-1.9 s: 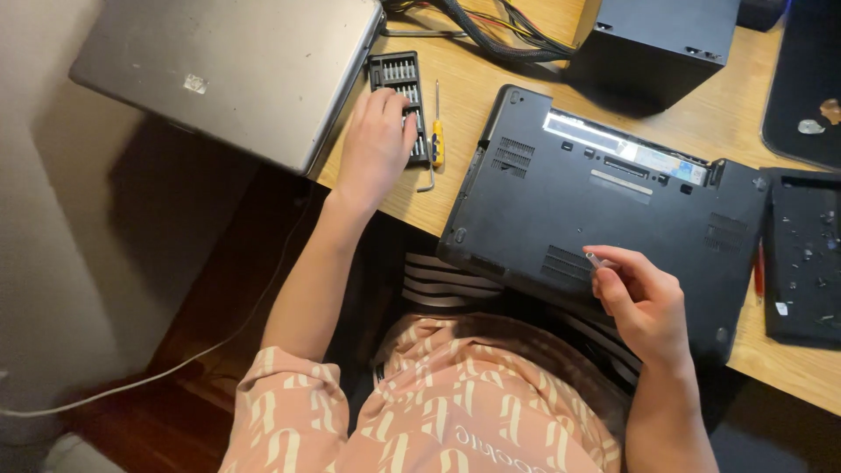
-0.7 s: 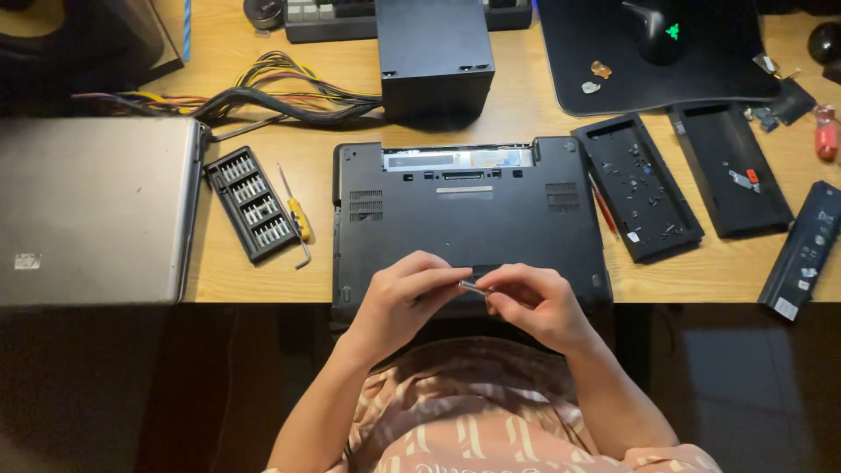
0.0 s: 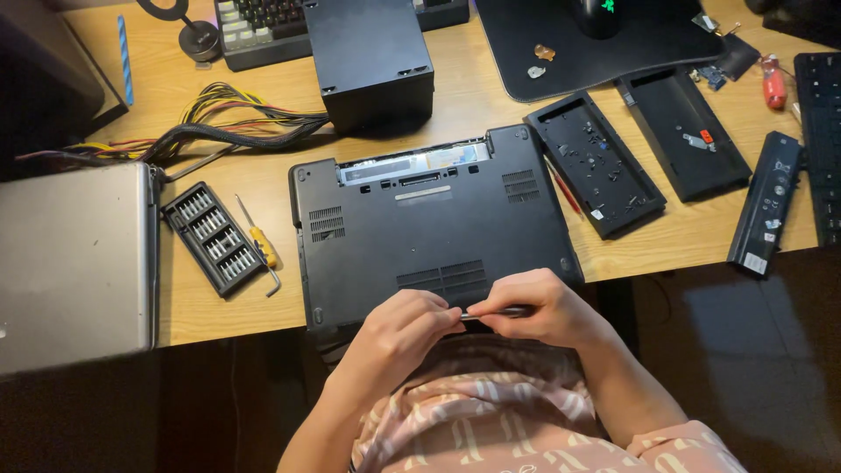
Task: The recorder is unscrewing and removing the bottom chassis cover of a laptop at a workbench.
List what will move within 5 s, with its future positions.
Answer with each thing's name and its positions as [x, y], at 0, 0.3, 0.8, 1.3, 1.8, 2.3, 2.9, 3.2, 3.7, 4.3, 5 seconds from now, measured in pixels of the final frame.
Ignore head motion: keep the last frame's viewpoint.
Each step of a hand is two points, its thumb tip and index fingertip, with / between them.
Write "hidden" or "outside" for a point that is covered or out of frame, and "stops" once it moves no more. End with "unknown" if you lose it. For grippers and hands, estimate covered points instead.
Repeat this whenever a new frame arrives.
silver precision screwdriver: [499, 313] [493, 313] [486, 309] [483, 311] [477, 262] [445, 224] [420, 227] [416, 220] [418, 219] [411, 226] [427, 239]
small screwdriver bit: [464, 317] [456, 316] [453, 302] [456, 308] [437, 285] [418, 257] [412, 258] hidden hidden hidden hidden
left hand: [456, 331]/[457, 313] [466, 328]/[463, 295] [443, 304]/[446, 299] [451, 311]/[448, 307] [433, 296]/[425, 288] [402, 283]/[384, 251] [390, 271]/[380, 243] [411, 234]/[412, 206] [417, 229]/[409, 215] [428, 241]/[409, 220] [426, 236]/[418, 224]
right hand: [488, 321]/[478, 310] [481, 326]/[479, 316] [481, 319]/[484, 301] [491, 310]/[488, 300] [484, 276]/[472, 263] [444, 228]/[447, 217] [416, 236]/[422, 226] [418, 240]/[413, 226] [411, 236]/[422, 223] [414, 251]/[415, 234] [419, 255]/[419, 241]

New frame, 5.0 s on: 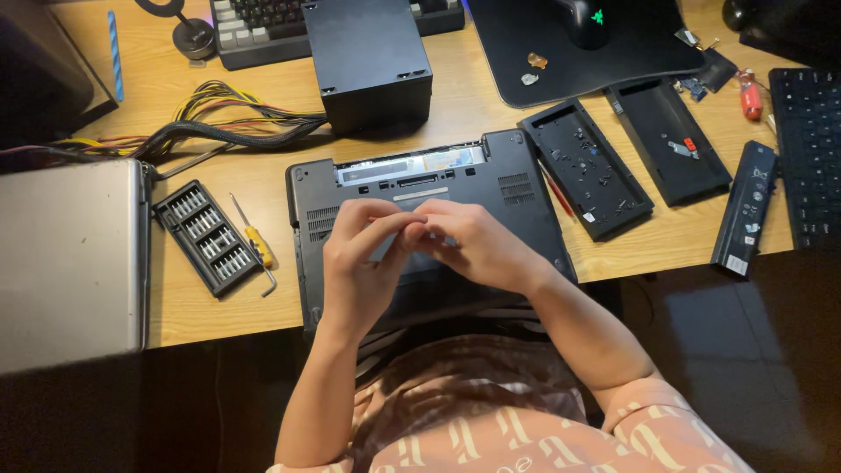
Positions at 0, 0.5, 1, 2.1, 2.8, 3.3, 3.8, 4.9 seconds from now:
silver precision screwdriver: [423, 231] [420, 232] [419, 228] [428, 230] [416, 227] [418, 233] [439, 228] [457, 205]
left hand: [422, 228]/[415, 215] [418, 225]/[409, 212] [418, 227]/[409, 212] [423, 231]/[416, 218] [420, 226]/[404, 219] [421, 232]/[406, 224] [409, 253]/[407, 242] [408, 254]/[403, 257]
right hand: [415, 247]/[415, 234] [405, 246]/[414, 228] [406, 237]/[422, 227] [411, 246]/[431, 223] [412, 253]/[420, 228] [416, 249]/[408, 229] [441, 244]/[424, 232] [452, 220]/[449, 204]

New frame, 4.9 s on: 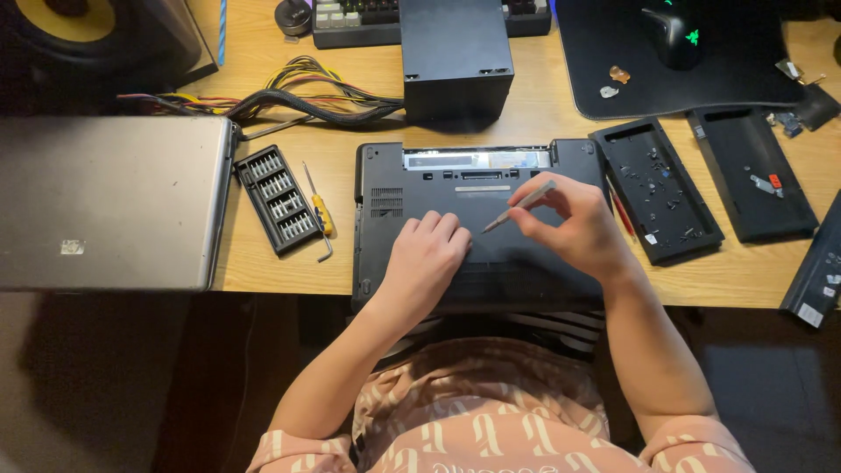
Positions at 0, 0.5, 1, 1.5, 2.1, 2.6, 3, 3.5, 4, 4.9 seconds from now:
silver precision screwdriver: [522, 205] [545, 205] [577, 196] [570, 232] [558, 283] [680, 143] [653, 139] [672, 145] [625, 196] [603, 237]
small screwdriver bit: [485, 230] [504, 228] [528, 220] hidden hidden hidden hidden hidden hidden hidden
left hand: [463, 246]/[457, 247] [462, 244]/[464, 236] [456, 238]/[453, 239] [499, 260]/[494, 249] [524, 270]/[527, 273] [514, 268]/[523, 240] [522, 315]/[528, 263] [509, 321]/[523, 284] [366, 304]/[358, 266] [371, 303]/[365, 266]
right hand: [514, 218]/[514, 202] [539, 215]/[540, 202] [567, 204]/[568, 196] [560, 236]/[547, 230] [537, 281]/[540, 267] [664, 146]/[671, 146] [649, 153]/[653, 152] [666, 161]/[665, 156] [621, 208]/[614, 204] [586, 247]/[595, 219]

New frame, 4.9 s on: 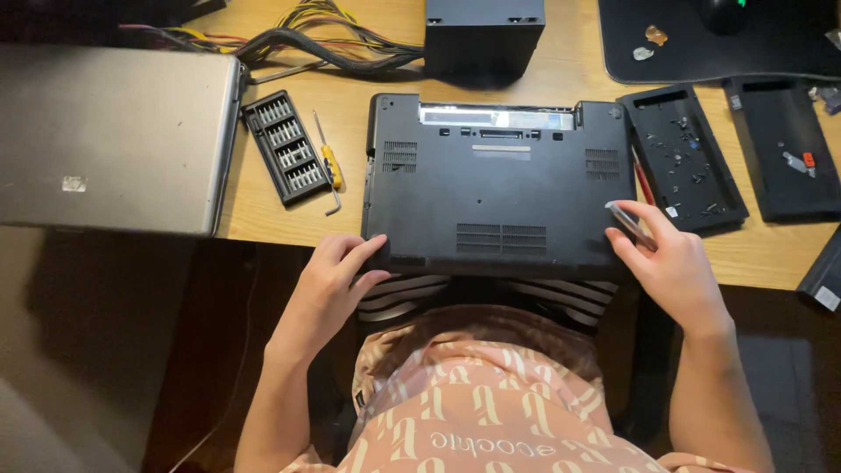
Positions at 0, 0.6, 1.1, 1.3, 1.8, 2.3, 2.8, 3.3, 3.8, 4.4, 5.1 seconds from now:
silver precision screwdriver: [631, 225] [621, 242] [677, 258] [633, 256] [509, 272] [427, 234] [390, 229] [408, 207] [511, 312] [535, 316] [632, 259]
small screwdriver bit: hidden hidden hidden [578, 263] [476, 227] [392, 194] [352, 206] [359, 190] [475, 270] [503, 272] [605, 210]
left hand: [385, 277]/[382, 238] [376, 272]/[373, 237] [378, 272]/[372, 242] [379, 268]/[373, 247] [358, 275]/[378, 245] [381, 276]/[366, 240] [387, 280]/[369, 250] [390, 278]/[372, 252] [388, 274]/[375, 250] [477, 265]/[479, 249] [531, 283]/[537, 215]
right hand: [611, 233]/[624, 204] [599, 271]/[639, 201] [653, 241]/[629, 227] [602, 248]/[581, 242] [485, 267]/[475, 248] [408, 244]/[395, 222] [369, 241]/[366, 233] [377, 217]/[365, 209] [491, 302]/[497, 288] [514, 304]/[526, 292] [613, 243]/[624, 230]

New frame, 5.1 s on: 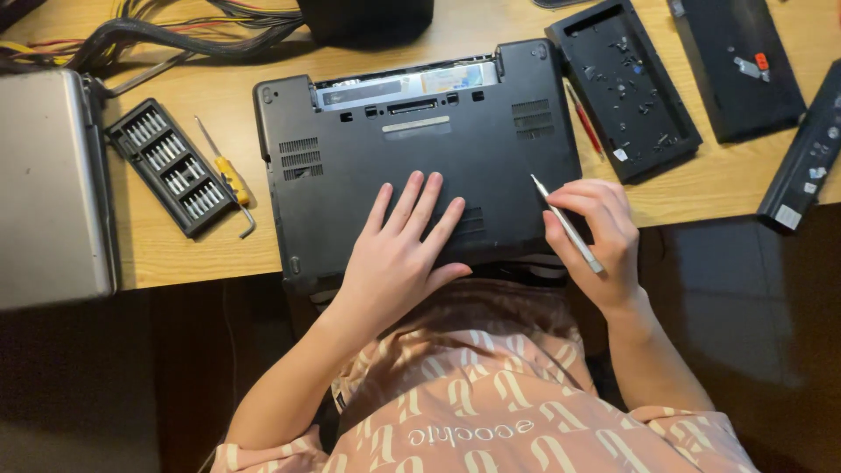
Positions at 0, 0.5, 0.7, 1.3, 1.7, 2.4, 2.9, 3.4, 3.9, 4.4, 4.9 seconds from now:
silver precision screwdriver: [569, 229] [517, 181] [485, 157] [438, 157] [534, 200] [370, 321] [373, 331] [380, 328] [391, 318] [391, 323] [404, 333]
small screwdriver bit: [534, 177] [477, 136] [438, 121] [390, 127] [474, 160] [343, 299] [336, 291] [351, 287] [371, 281] [369, 289] [383, 289]
left hand: [467, 274]/[459, 200] [388, 234]/[389, 185] [370, 215]/[366, 168] [299, 81]/[280, 74] [286, 106]/[265, 81] [291, 296]/[270, 273] [292, 298]/[275, 282] [317, 305]/[310, 275] [337, 296]/[320, 279] stops
right hand: [548, 212]/[557, 199] [496, 181]/[490, 156] [467, 164]/[453, 136] [424, 170]/[406, 144] [511, 201]/[504, 180] [357, 315]/[337, 298] [351, 306]/[334, 304] [360, 299]/[350, 303] [384, 293]/[366, 305] [383, 299]/[369, 312] [394, 307]/[382, 315]

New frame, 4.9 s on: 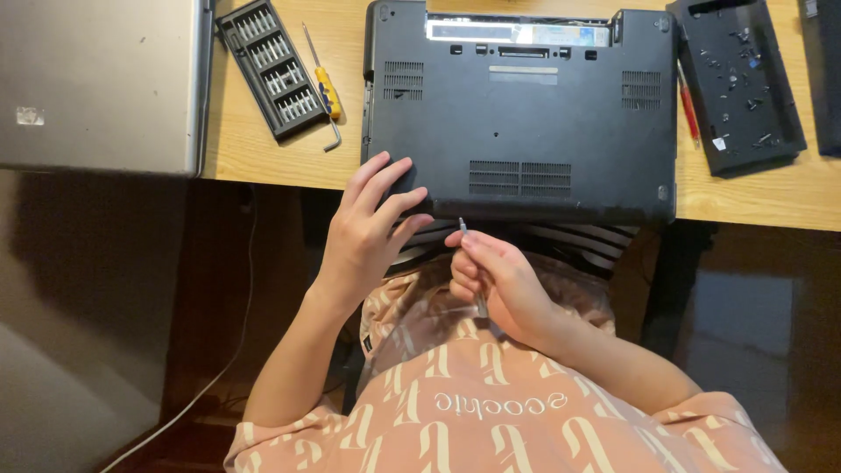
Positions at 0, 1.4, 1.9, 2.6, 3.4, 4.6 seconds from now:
silver precision screwdriver: [473, 267] [527, 262] [559, 250] [521, 269] [520, 263] [538, 257]
small screwdriver bit: [461, 221] [525, 227] [557, 216] [509, 225] [507, 227] [535, 227]
left hand: [424, 216]/[417, 190] [419, 218]/[414, 198] [412, 219]/[407, 197] [429, 221]/[426, 197] [429, 222]/[431, 198] [471, 224]/[470, 175]
right hand: [469, 240]/[454, 246] [532, 248]/[520, 262] [566, 237]/[545, 243] [519, 246]/[498, 244] [519, 242]/[491, 237] [539, 239]/[523, 249]

